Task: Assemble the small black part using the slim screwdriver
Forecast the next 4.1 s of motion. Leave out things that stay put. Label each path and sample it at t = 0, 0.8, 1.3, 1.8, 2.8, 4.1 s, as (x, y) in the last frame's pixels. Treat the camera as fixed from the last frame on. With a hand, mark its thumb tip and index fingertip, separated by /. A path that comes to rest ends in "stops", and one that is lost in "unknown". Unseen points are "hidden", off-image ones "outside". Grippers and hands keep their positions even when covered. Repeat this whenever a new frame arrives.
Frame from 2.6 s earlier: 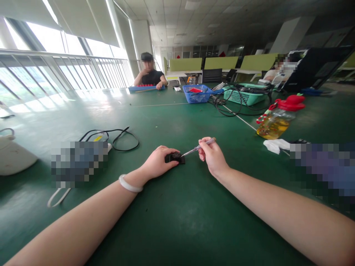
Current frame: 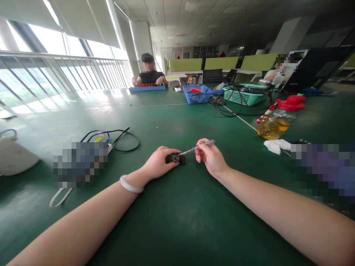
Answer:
slim silver screwdriver: (197, 148) (195, 154) (199, 154) (195, 162) (187, 168) (189, 166)
small round black insert: (175, 157) (175, 167) stops
right hand: (198, 142)/(199, 146) (195, 147)/(197, 152) (198, 149)/(199, 155) (191, 162)/(192, 166) (183, 167)/(183, 169) (186, 168)/(184, 170)

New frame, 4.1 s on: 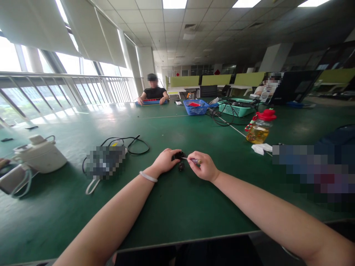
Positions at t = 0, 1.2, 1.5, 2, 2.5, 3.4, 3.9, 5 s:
slim silver screwdriver: (192, 160) (199, 149) (199, 149) (199, 149) (199, 150) (198, 150) (197, 152) (193, 160)
flat black plastic frame: (177, 156) (171, 151) (172, 155) (175, 152) (177, 150) (175, 148) (174, 147) (180, 156)
left hand: (179, 160)/(181, 150) (169, 153)/(172, 145) (175, 154)/(181, 148) (178, 169)/(190, 170) (180, 153)/(180, 147) (180, 153)/(183, 148) (174, 151)/(173, 141) (183, 159)/(183, 151)
right hand: (190, 161)/(188, 162) (198, 149)/(197, 150) (198, 149)/(196, 151) (199, 149)/(197, 151) (198, 150)/(196, 152) (197, 150)/(195, 153) (195, 152)/(194, 154) (192, 162)/(190, 162)

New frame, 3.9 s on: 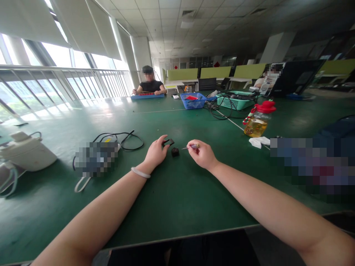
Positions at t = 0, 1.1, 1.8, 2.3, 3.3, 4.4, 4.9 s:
slim silver screwdriver: (191, 147) (187, 155) (187, 156) (186, 156) (185, 156) (184, 164) (188, 157)
flat black plastic frame: (169, 143) (174, 151) stops
left hand: (168, 146)/(167, 136) (178, 155)/(178, 146) stops
right hand: (190, 147)/(188, 149) (185, 158)/(184, 158) (184, 158)/(183, 158) (184, 158)/(182, 158) (184, 158)/(181, 157) (180, 167)/(184, 167) (182, 158)/(184, 161)

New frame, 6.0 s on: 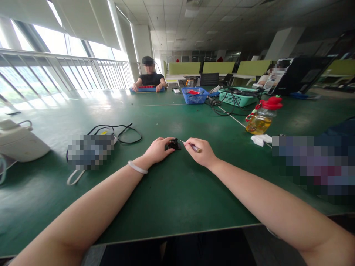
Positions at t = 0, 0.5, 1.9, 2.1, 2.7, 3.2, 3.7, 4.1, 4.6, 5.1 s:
slim silver screwdriver: (190, 146) (188, 149) (190, 151) (188, 153) (193, 140) (198, 136) (189, 142) (193, 139) stops
small round black insert: (175, 140) (175, 140) (186, 136) (186, 136) (186, 136) (186, 136) (174, 143) (174, 145) (178, 143) hidden
left hand: (174, 149)/(175, 138) (174, 149)/(173, 139) (177, 153)/(178, 143) (177, 152)/(178, 143) (176, 145)/(176, 136) (166, 142)/(170, 137) (167, 145)/(174, 138) (172, 146)/(175, 142) (176, 144)/(179, 140) (177, 147)/(180, 145)
right hand: (185, 145)/(187, 150) (183, 150)/(183, 153) (184, 148)/(187, 156) (181, 152)/(183, 157) (189, 142)/(188, 143) (195, 133)/(192, 136) (188, 138)/(184, 143) (192, 135)/(188, 140) stops

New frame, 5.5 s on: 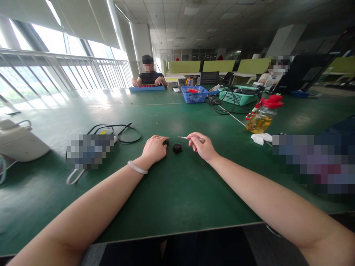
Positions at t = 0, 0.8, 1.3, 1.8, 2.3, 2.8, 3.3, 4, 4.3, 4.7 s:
slim silver screwdriver: (192, 139) (192, 139) (192, 139) (192, 140) (189, 156) (187, 159) (186, 160) (186, 158) stops
flat black plastic frame: (166, 143) (179, 146) (179, 147) (177, 147) (175, 147) stops
left hand: (166, 144)/(170, 138) (182, 149)/(185, 138) (183, 152)/(185, 139) (181, 151)/(182, 138) (178, 151)/(178, 144) stops
right hand: (190, 135)/(187, 140) (190, 135)/(186, 140) (189, 136)/(186, 140) (189, 136)/(186, 141) (182, 157)/(187, 161) (178, 163)/(184, 162) (177, 159)/(182, 162) (178, 158)/(183, 161) (179, 155)/(184, 160) (179, 154)/(185, 160)

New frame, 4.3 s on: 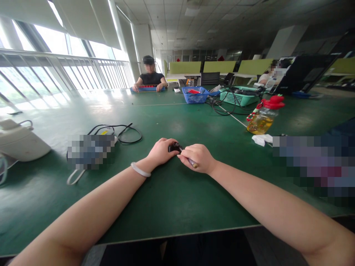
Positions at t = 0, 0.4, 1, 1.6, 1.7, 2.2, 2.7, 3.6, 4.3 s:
slim silver screwdriver: (187, 158) (188, 157) (188, 157) (188, 158) (188, 158) (188, 156) (189, 147) (195, 144) (190, 150)
right hand: (179, 156)/(185, 160) (180, 155)/(186, 160) (180, 155)/(185, 160) (179, 156)/(184, 161) (179, 156)/(184, 161) (179, 155)/(183, 159) (182, 147)/(185, 150) (191, 135)/(191, 147) (183, 146)/(185, 156)

